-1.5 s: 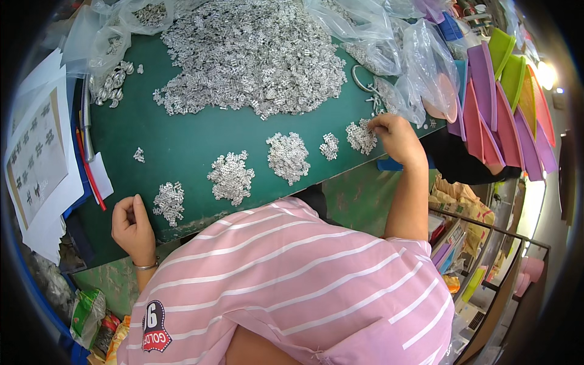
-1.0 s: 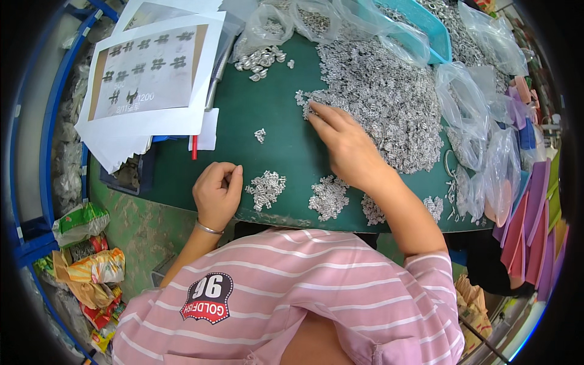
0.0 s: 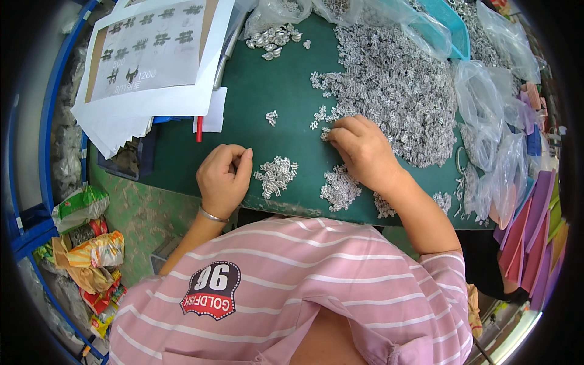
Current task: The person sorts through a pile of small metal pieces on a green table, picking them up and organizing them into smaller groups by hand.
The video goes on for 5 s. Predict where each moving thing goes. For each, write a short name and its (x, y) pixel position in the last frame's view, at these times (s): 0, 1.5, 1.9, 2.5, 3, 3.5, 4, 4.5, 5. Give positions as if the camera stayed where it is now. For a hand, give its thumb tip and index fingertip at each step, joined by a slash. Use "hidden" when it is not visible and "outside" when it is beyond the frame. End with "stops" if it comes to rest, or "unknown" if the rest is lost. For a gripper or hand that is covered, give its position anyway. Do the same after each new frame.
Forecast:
small silver metal piece: (324, 136) (312, 143) (312, 143) (312, 143) (308, 147) hidden hidden hidden hidden
right hand: (341, 146)/(331, 134) (324, 132)/(325, 130) (326, 135)/(325, 132) (323, 133)/(322, 128) (319, 145)/(316, 138) (371, 124)/(366, 124) (348, 143)/(347, 137) (344, 144)/(343, 137) (338, 142)/(335, 131)

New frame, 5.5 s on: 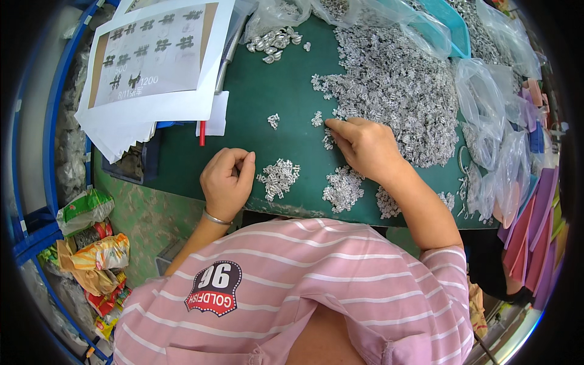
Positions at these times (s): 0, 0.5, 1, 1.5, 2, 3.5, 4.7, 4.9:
right hand: (338, 135)/(331, 123) (328, 136)/(327, 129) (352, 130)/(340, 115) (347, 130)/(344, 122) (380, 115)/(372, 117) (286, 172)/(288, 171) (464, 208)/(467, 201) (463, 198)/(466, 190)

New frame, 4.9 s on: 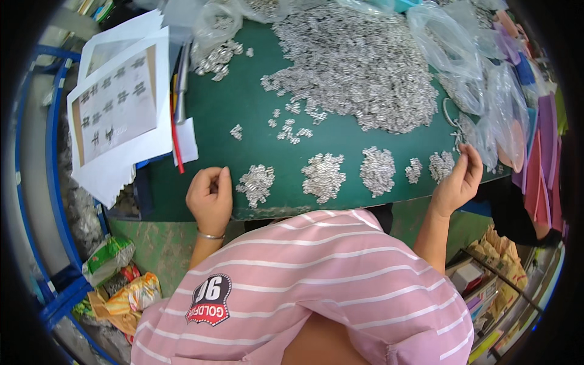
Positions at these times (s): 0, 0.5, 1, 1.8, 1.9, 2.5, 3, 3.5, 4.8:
right hand: (459, 152)/(460, 143) (322, 127)/(324, 124) (324, 106)/(320, 104) (337, 125)/(326, 119) (328, 128)/(322, 121) (351, 119)/(345, 115) (307, 155)/(300, 151) (317, 131)/(307, 125) (324, 138)/(319, 130)

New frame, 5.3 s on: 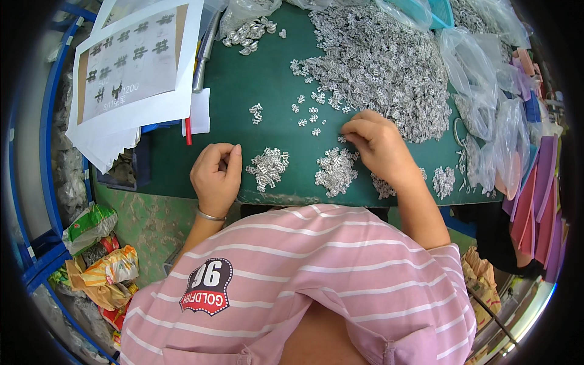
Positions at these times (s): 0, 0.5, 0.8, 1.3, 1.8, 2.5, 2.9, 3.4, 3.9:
left hand: (237, 147)/(231, 152) (237, 147)/(233, 154) (237, 148)/(233, 153) (294, 134)/(294, 124) (309, 117)/(308, 112) (312, 128)/(312, 123) (316, 129)/(321, 123) (286, 83)/(291, 78) (298, 98)/(296, 91)
right hand: (350, 138)/(346, 133) (347, 139)/(344, 134) (335, 142)/(331, 137) (333, 134)/(326, 128) (343, 150)/(340, 144) (351, 129)/(344, 123) (342, 119)/(339, 114) (328, 100)/(328, 96) (336, 116)/(328, 109)

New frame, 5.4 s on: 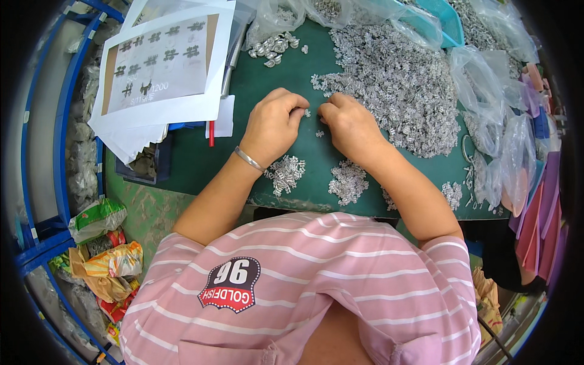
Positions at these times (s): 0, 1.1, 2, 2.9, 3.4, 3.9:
pinch of silver metal pieces: (307, 113) hidden (292, 101) (349, 142) hidden hidden
small silver metal piece: hidden hidden hidden (373, 163) (422, 165) hidden
left hand: (299, 109)/(303, 104) (317, 130)/(319, 122) (285, 101)/(289, 93) (343, 136)/(343, 125) (267, 100)/(269, 93) (257, 99)/(255, 92)
right hand: (331, 121)/(327, 115) (357, 126)/(357, 120) (488, 201)/(486, 201) (401, 137)/(357, 142) (440, 162)/(428, 141) (425, 174)/(429, 157)

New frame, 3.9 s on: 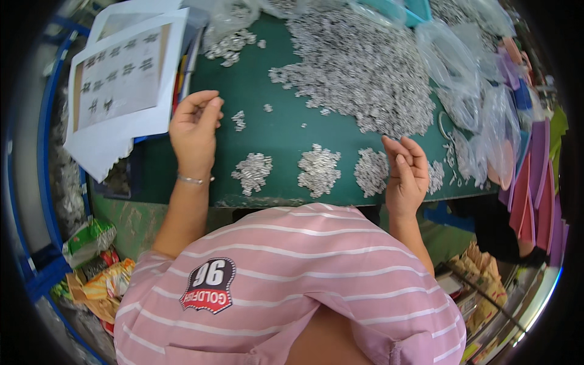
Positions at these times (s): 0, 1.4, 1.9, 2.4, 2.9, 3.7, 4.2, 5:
right hand: (401, 156)/(403, 138) (335, 118)/(334, 113) (339, 132)/(340, 127) (441, 170)/(441, 168) (336, 133)/(313, 110) (315, 120)/(314, 114) (273, 178)/(259, 172) (284, 152)/(285, 146)

